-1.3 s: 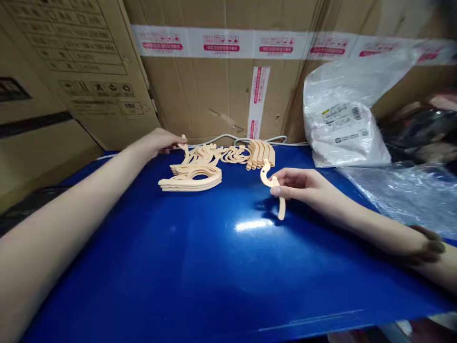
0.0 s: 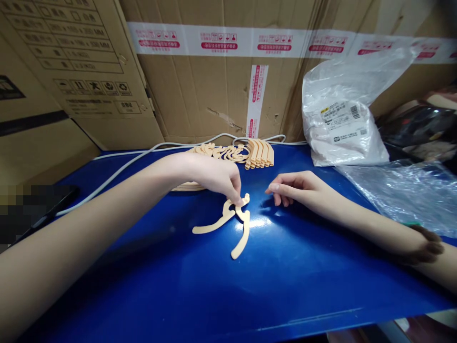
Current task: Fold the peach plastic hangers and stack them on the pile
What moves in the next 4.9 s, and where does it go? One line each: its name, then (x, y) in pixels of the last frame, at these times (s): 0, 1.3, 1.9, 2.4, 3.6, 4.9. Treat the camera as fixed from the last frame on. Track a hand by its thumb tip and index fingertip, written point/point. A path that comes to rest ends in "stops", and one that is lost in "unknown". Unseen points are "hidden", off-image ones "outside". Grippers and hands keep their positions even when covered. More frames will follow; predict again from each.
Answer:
peach hanger hook: hidden (240, 122) (270, 183) (292, 152) (312, 139) hidden
left hand: (244, 206)/(233, 206) (239, 120)/(233, 120) (250, 177)/(250, 179) (239, 160)/(232, 160) (275, 163)/(272, 164) (287, 297)/(292, 274)
right hand: (268, 187)/(269, 199) (271, 193)/(271, 202) (271, 187)/(283, 204) (292, 156)/(287, 171) (316, 144)/(307, 150) unknown

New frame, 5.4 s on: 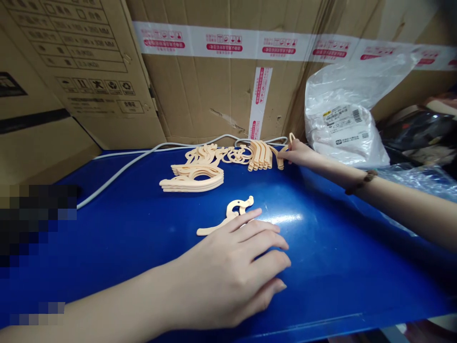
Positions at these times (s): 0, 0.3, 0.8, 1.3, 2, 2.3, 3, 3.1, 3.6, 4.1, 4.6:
peach hanger hook: (292, 139) (290, 140) (317, 171) (280, 182) (289, 176) (282, 185) (279, 179) stops
long peach hanger arm: hidden (285, 160) (326, 197) (277, 209) (270, 215) (266, 214) (202, 215) (204, 218) (242, 211) (244, 210) (236, 209)
long peach hanger arm: (278, 156) (278, 158) (309, 191) (276, 229) stops
left hand: (282, 281)/(287, 268) (279, 274)/(284, 265) (254, 240)/(256, 233) (246, 224)/(247, 220) (256, 221)/(253, 207) (257, 208)/(259, 206) (235, 173)/(223, 200) (237, 178)/(226, 204) (246, 216)/(237, 219) (245, 217)/(243, 213) (239, 212)/(235, 206)
right hand: (275, 157)/(283, 153) (275, 161)/(286, 152) (306, 197)/(317, 190) (262, 212)/(276, 202) (277, 228)/(299, 199) (273, 233)/(294, 211) (275, 183)/(267, 191) (272, 187)/(264, 193) (271, 195)/(261, 191) (270, 192)/(263, 176) (271, 192)/(271, 187)

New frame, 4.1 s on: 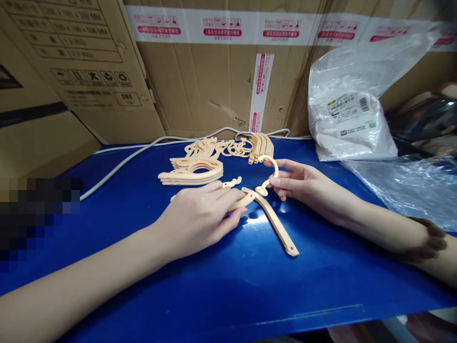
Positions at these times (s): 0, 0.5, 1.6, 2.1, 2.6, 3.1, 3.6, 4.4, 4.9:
long peach hanger arm: (241, 201) (233, 200) (236, 197) (242, 200) (248, 205) stops
left hand: (242, 208)/(241, 204) (236, 202)/(232, 197) (239, 201)/(239, 204) (241, 207)/(248, 200) (246, 213)/(254, 203) (240, 211)/(254, 200) (241, 211)/(251, 200) stops
right hand: (269, 182)/(263, 167) (269, 182)/(270, 177) (270, 185)/(260, 161) (269, 186)/(259, 159) (269, 190)/(254, 159) (269, 193)/(255, 160) (272, 190)/(259, 154) (270, 192)/(258, 155) (269, 193)/(257, 156)

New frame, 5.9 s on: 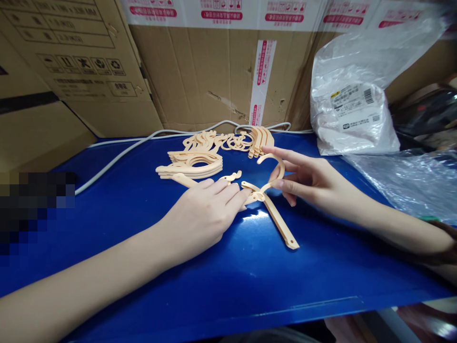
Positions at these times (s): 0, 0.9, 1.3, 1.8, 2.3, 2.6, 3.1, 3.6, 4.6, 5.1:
peach hanger hook: (279, 170) (276, 172) (276, 163) (244, 156) (239, 155) (244, 159) (251, 170) (253, 172) stops
long peach hanger arm: (251, 199) (251, 202) (234, 196) (220, 209) (215, 211) (214, 216) (214, 226) (213, 228) (217, 227) (218, 227)
long peach hanger arm: (276, 214) (276, 214) (276, 217) (270, 196) (266, 193) (265, 197) (268, 202) (266, 205) (263, 210) (263, 209)
left hand: (237, 202)/(245, 195) (242, 206)/(251, 193) (242, 198)/(247, 194) (246, 183)/(241, 193) (242, 183)/(238, 187) (248, 186)/(245, 187) (251, 194)/(253, 194) (251, 198)/(250, 199) (253, 200)/(247, 204) (256, 200)/(249, 204)
right hand: (273, 183)/(259, 149) (270, 189)/(256, 153) (262, 203)/(253, 163) (267, 197)/(257, 197) (267, 193)/(260, 197) (267, 198)/(269, 207) (265, 211)/(269, 214) (268, 214)/(255, 204) (268, 219)/(259, 212) (268, 217)/(268, 217)

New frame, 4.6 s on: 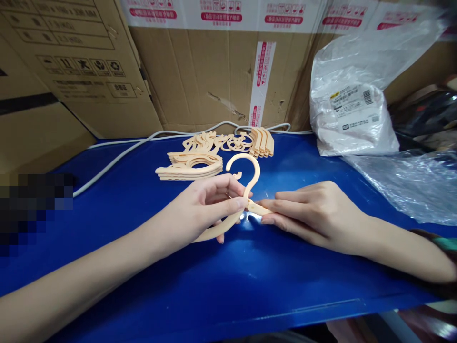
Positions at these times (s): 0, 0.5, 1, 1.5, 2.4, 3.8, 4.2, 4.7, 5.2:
peach hanger hook: (255, 170) (255, 170) (255, 171) (256, 172) (264, 178) (258, 181) (255, 179) (269, 161) (272, 178)
long peach hanger arm: (218, 229) (219, 230) (220, 227) (221, 227) (207, 214) (205, 213) (206, 213) (258, 222) (271, 204)
long peach hanger arm: (264, 212) (263, 211) (263, 212) (263, 212) (272, 217) (268, 185) (264, 183) (271, 152) (269, 165)
left hand: (253, 201)/(247, 206) (257, 201)/(250, 205) (257, 202)/(249, 206) (257, 205)/(250, 207) (252, 215)/(242, 217) (253, 215)/(239, 215) (256, 220)/(238, 221) (256, 228)/(251, 222) (245, 204)/(246, 201)
right hand: (270, 221)/(260, 214) (269, 218)/(269, 218) (268, 219)/(269, 221) (268, 219)/(272, 222) (275, 222)/(268, 227) (272, 207)/(255, 191) (274, 208)/(253, 193) (281, 180)/(282, 184) (289, 180)/(279, 183)

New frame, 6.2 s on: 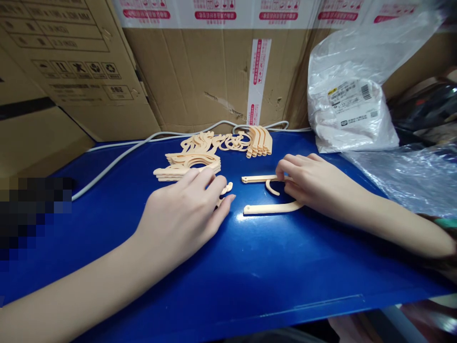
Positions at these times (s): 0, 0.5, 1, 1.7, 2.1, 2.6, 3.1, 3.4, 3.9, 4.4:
small peach hanger end clip: hidden (220, 194) (221, 195) (225, 192) (240, 191) (230, 197) (234, 198) (234, 203) (235, 207) hidden
peach hanger hook: (271, 188) (270, 188) (270, 189) (271, 173) (266, 183) (268, 173) (269, 171) (269, 171) (270, 179) (267, 184)
long peach hanger arm: (272, 209) (272, 209) (271, 208) (262, 198) (261, 209) (262, 200) (263, 201) (263, 204) (263, 205) (263, 208)
long peach hanger arm: (266, 178) (266, 179) (264, 180) (270, 164) (270, 175) (271, 163) (273, 158) (273, 157) (272, 166) (267, 174)
left hand: (229, 195)/(220, 191) (220, 198)/(208, 198) (220, 196)/(210, 195) (225, 195)/(218, 198) (235, 196)/(235, 198) (234, 197)/(235, 200) (233, 200)/(232, 211) (240, 210)/(228, 212) (235, 205)/(227, 209) (235, 208)/(220, 218)
right hand: (288, 179)/(283, 184) (285, 179)/(284, 185) (276, 182)/(276, 185) (267, 206)/(269, 206) (264, 215)/(264, 216) (268, 208)/(268, 211) (266, 207)/(264, 205) (264, 210)/(255, 202) (263, 214)/(262, 212) (263, 219)/(273, 221)

